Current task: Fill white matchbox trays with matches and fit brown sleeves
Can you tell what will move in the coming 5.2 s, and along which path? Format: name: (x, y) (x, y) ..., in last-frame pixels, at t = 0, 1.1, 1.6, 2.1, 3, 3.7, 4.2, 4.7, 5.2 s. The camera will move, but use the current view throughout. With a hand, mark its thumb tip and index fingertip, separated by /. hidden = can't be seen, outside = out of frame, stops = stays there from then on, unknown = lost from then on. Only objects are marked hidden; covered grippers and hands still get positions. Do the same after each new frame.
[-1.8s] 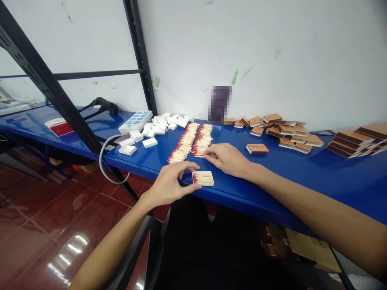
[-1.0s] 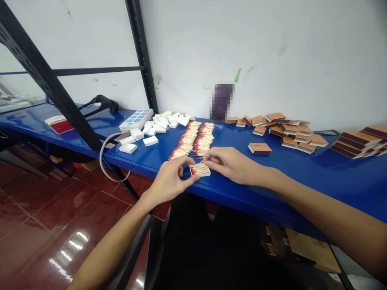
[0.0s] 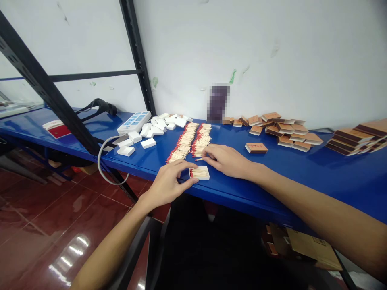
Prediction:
red-tipped match: hidden hidden hidden hidden (197, 158) (199, 160) (198, 161) (198, 166) hidden
left hand: (198, 179)/(198, 170) (197, 178)/(196, 174) (196, 175)/(187, 166) (197, 178)/(197, 173) (195, 177)/(194, 159) (197, 179)/(195, 172) (198, 181)/(195, 167) (197, 177)/(192, 159) (199, 180)/(197, 173)

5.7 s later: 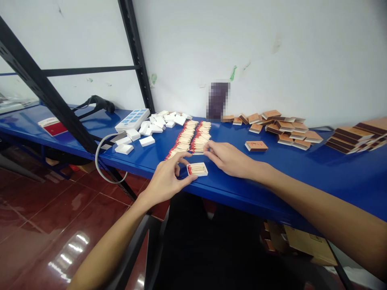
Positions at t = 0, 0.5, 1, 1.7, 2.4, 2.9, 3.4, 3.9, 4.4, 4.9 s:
left hand: (195, 176)/(193, 156) (196, 175)/(195, 170) (197, 176)/(195, 169) (197, 177)/(195, 169) (197, 176)/(195, 168) (196, 176)/(196, 166) (194, 174)/(193, 157) (195, 174)/(194, 164) (195, 174)/(193, 164) (194, 174)/(193, 161)
right hand: (206, 152)/(207, 155) (205, 153)/(204, 154) (205, 153)/(206, 155) (207, 153)/(208, 156) (208, 156)/(208, 158) (208, 156)/(209, 158) (207, 161)/(210, 165) (209, 157)/(210, 159) (209, 156)/(209, 158) (250, 154)/(238, 146)

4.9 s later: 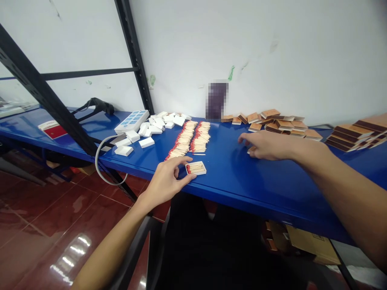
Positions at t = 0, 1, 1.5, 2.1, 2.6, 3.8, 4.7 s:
brown matchbox sleeve: (249, 144) (212, 165) (200, 174) (370, 113) (359, 118) hidden hidden
white matchbox tray: (146, 143) (146, 143) (146, 143) (146, 143) (146, 143) (147, 138) (197, 177)
left hand: (194, 175)/(193, 161) (196, 176)/(193, 161) (200, 192)/(194, 159) (187, 167)/(188, 168) (188, 166)/(189, 169) (151, 140)/(150, 133) (200, 181)/(199, 171)
right hand: (249, 153)/(237, 145) (214, 173)/(207, 163) (200, 187)/(191, 173) (356, 116)/(364, 111) (344, 123)/(346, 123) (206, 153)/(204, 152) (204, 153)/(203, 155)

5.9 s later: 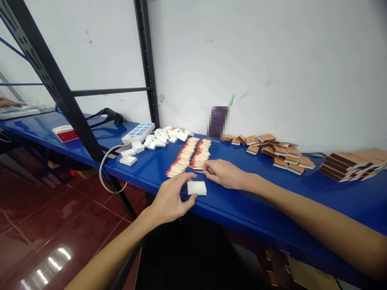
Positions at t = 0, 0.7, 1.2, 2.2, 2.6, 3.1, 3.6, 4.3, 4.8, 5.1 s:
red-tipped match: hidden hidden (199, 171) (201, 172) (201, 172) (195, 183) (199, 191) stops
left hand: (194, 194)/(197, 177) (196, 192)/(196, 189) (195, 192)/(195, 180) (192, 195)/(194, 180) (193, 193)/(194, 178) (192, 188)/(194, 177) (194, 193)/(198, 185) (194, 193)/(197, 182) (194, 193)/(198, 183) (194, 193)/(197, 187)

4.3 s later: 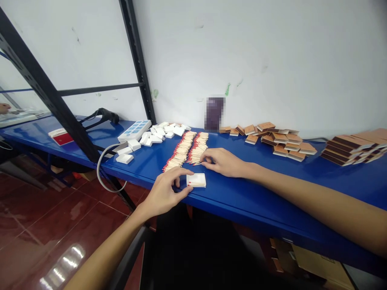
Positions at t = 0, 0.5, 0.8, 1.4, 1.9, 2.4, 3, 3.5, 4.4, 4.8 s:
red-tipped match: hidden (199, 165) (200, 165) (193, 177) hidden hidden hidden hidden hidden hidden
right hand: (203, 163)/(203, 165) (202, 165)/(202, 166) (203, 163)/(207, 166) (201, 178)/(204, 179) (201, 174)/(203, 174) (199, 173)/(197, 172) (193, 177)/(197, 178) (194, 182)/(195, 179) (194, 180)/(197, 178) (195, 178)/(199, 175)

